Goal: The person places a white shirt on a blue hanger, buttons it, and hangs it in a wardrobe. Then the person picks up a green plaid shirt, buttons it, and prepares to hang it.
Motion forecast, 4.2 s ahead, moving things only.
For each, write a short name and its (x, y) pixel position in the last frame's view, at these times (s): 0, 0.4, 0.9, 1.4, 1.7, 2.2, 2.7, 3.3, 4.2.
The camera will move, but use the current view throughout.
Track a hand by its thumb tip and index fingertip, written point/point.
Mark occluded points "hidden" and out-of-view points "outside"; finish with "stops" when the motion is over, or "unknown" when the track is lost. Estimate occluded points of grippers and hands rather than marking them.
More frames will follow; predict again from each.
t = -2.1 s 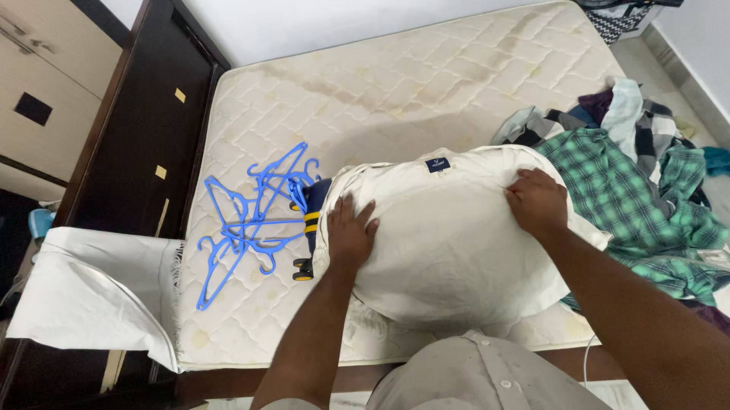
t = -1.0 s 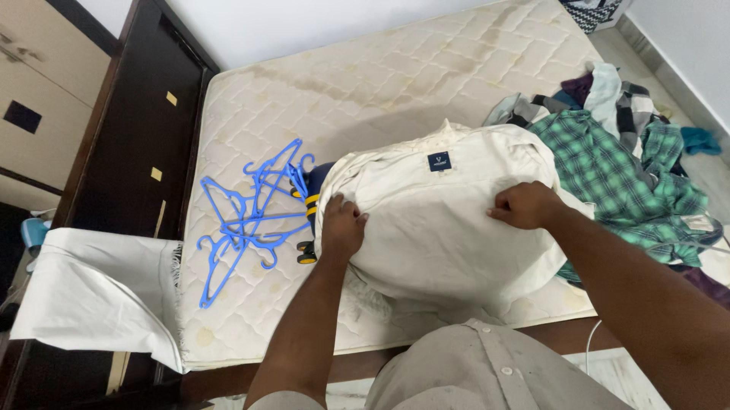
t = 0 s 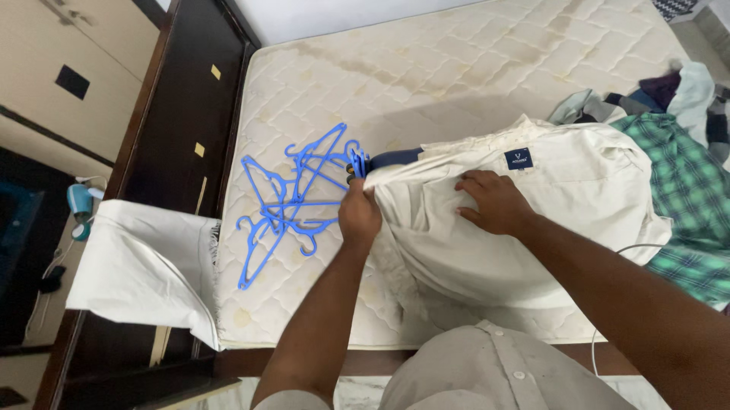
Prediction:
white patterned shirt: (508, 228) (493, 218) (496, 221) (494, 223) (495, 221) (499, 224) (526, 242) (526, 242) (511, 231)
blue plastic hanger: hidden hidden (362, 189) (359, 189) (348, 188) (308, 157) (427, 162) (482, 145) (514, 171)
left hand: (371, 189)/(366, 185) (375, 192)/(363, 197) (360, 186)/(353, 154) (356, 182)/(356, 160) (348, 177)/(342, 152) (316, 163)/(301, 138) (496, 239)/(521, 223) (499, 242)/(489, 221) (440, 203)/(437, 197)
right hand: (460, 214)/(461, 189) (454, 207)/(464, 175) (454, 210)/(454, 174) (455, 212)/(453, 176) (456, 210)/(454, 174) (453, 209)/(455, 174) (504, 151)/(469, 172) (510, 154)/(478, 170) (606, 140)/(601, 142)

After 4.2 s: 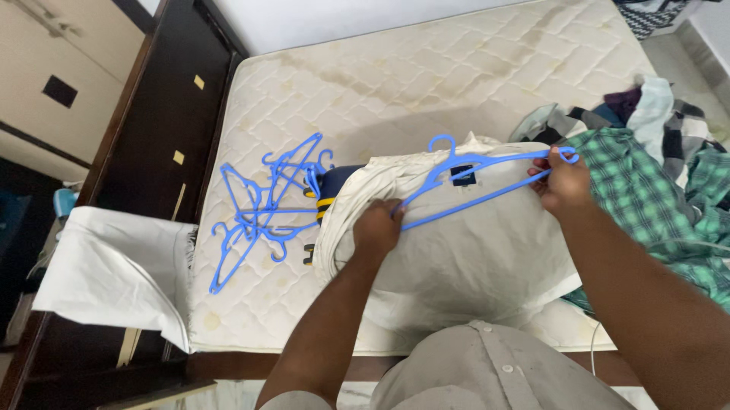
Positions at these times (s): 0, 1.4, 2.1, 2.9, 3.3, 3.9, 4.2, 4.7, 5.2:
white patterned shirt: (456, 239) (454, 236) (457, 238) (472, 237) (474, 237) (475, 231) (471, 231) (472, 232) (467, 238)
blue plastic hanger: (470, 180) (483, 164) (453, 162) (453, 170) (449, 171) (444, 169) stops
left hand: (398, 212)/(397, 205) (343, 190)/(332, 168) (399, 210)/(395, 187) (404, 209)/(398, 198) (398, 210)/(395, 201) (390, 203)/(393, 195) stops
right hand: (556, 151)/(551, 153) (584, 159)/(576, 154) (524, 156)/(522, 155) (566, 188)/(569, 185) (582, 182)/(584, 176) (556, 172)/(561, 172) (565, 181)/(568, 197) (584, 152)/(586, 161) (505, 207)/(506, 203)

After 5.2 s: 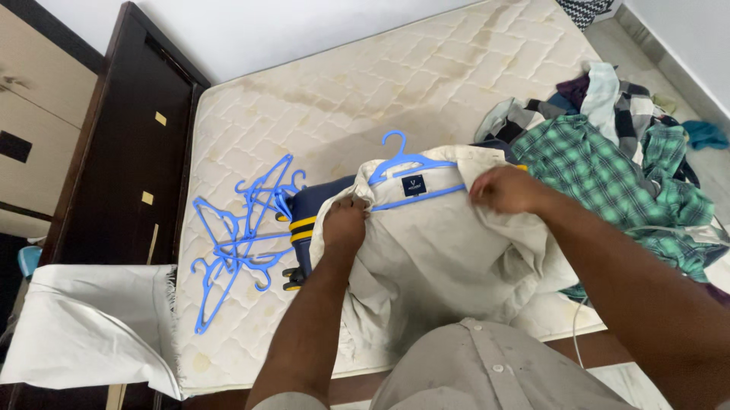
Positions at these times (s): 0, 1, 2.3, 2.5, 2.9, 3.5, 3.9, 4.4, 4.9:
white patterned shirt: (439, 241) (433, 250) (457, 233) (455, 234) (443, 256) (459, 252) stops
blue plastic hanger: (411, 172) (409, 170) (418, 161) (418, 163) (431, 172) stops
left hand: (366, 213)/(363, 203) (368, 209)/(373, 186) (444, 226)/(447, 194) (437, 224)/(447, 195) (418, 227)/(427, 213) (400, 248)/(395, 233) (465, 293)/(449, 279) (414, 222)/(411, 200) (427, 204)/(425, 197)
right hand: (474, 205)/(476, 200) (453, 188)/(456, 172) (473, 259)/(475, 257) (448, 290)/(434, 279) (437, 230)/(438, 216) (408, 202)/(417, 210) (424, 185)/(419, 192) (434, 219)/(437, 217) (472, 195)/(452, 175)

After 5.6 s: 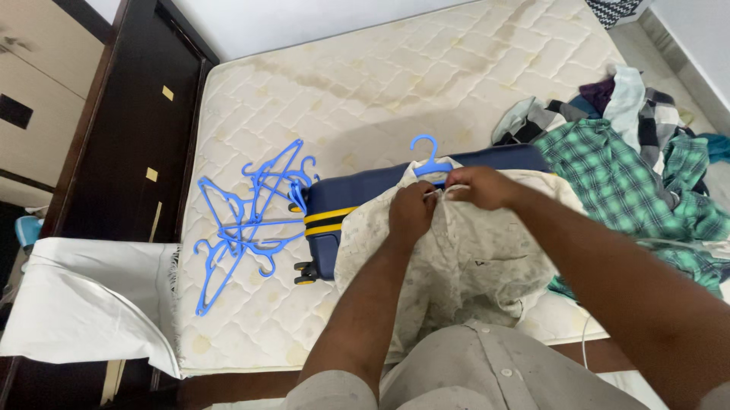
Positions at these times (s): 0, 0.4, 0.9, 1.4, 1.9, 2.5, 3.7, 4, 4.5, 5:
white patterned shirt: (454, 251) (450, 251) (450, 251) (449, 252) (448, 251) (447, 251) (445, 239) (443, 238) (443, 238) (440, 229)
blue plastic hanger: (433, 169) (433, 169) (433, 169) (433, 169) (433, 169) (433, 169) (426, 161) (424, 158) (429, 157) (419, 150)
left hand: (436, 197)/(432, 193) (431, 198)/(432, 203) (428, 192)/(428, 204) (437, 205)/(430, 198) (430, 201)/(425, 196) (426, 195)/(425, 200) (380, 229)/(378, 218) (372, 220)/(371, 212) (373, 220)/(375, 206) (364, 194)/(370, 188)
right hand: (449, 199)/(447, 190) (439, 205)/(443, 195) (435, 205)/(441, 196) (439, 201)/(441, 195) (434, 192)/(438, 192) (436, 202)/(436, 191) (479, 198)/(481, 190) (475, 195)/(474, 186) (480, 200)/(477, 190) (470, 177)/(469, 168)

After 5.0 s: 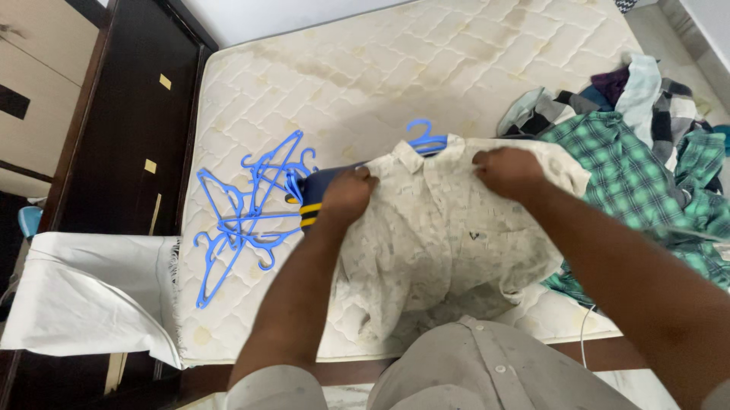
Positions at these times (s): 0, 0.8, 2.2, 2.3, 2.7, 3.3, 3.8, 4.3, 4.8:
white patterned shirt: (445, 225) (459, 227) (458, 232) stops
left hand: (368, 187)/(374, 181) (441, 232)/(435, 216) (446, 212)/(442, 203) (446, 209)/(442, 203) (451, 202)/(446, 200) (444, 202)/(445, 205) stops
right hand: (479, 173)/(478, 163) (451, 196)/(454, 204) (458, 203)/(468, 200) (451, 197)/(452, 201) (454, 197)/(460, 198) (450, 205)/(458, 202) (448, 196)/(450, 204) stops

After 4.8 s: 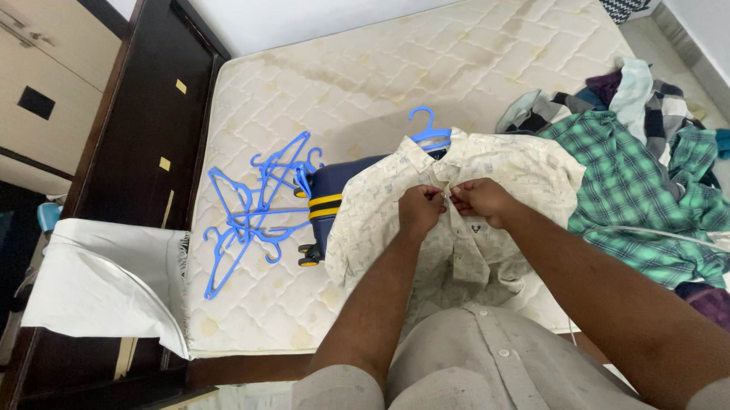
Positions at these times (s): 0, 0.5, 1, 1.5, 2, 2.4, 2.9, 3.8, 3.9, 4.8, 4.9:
white patterned shirt: (456, 228) (456, 226) (456, 227) (458, 228) (455, 222) (456, 222) (445, 219) (449, 200) (453, 206) (446, 206) (446, 204)
blue plastic hanger: (431, 134) (431, 134) (431, 134) (431, 134) (429, 133) (432, 134) (430, 139) (426, 103) (426, 111) hidden hidden
left hand: (443, 195)/(442, 196) (438, 192)/(443, 194) (438, 193)/(437, 189) (440, 197)/(429, 182) (383, 208)/(352, 177) (368, 213)/(343, 181) (354, 194)/(341, 176) (359, 165)/(335, 130) (364, 173)/(339, 140) (439, 198)/(439, 185) (449, 203)/(447, 191)
right hand: (454, 189)/(450, 196) (445, 202)/(447, 199) (442, 203)/(447, 196) (447, 197)/(444, 198) (516, 163)/(536, 132) (521, 199)/(534, 134) (520, 187)/(530, 127) (517, 135)/(532, 88) (512, 147)/(525, 99) (461, 199)/(463, 189) (465, 191)/(464, 184)

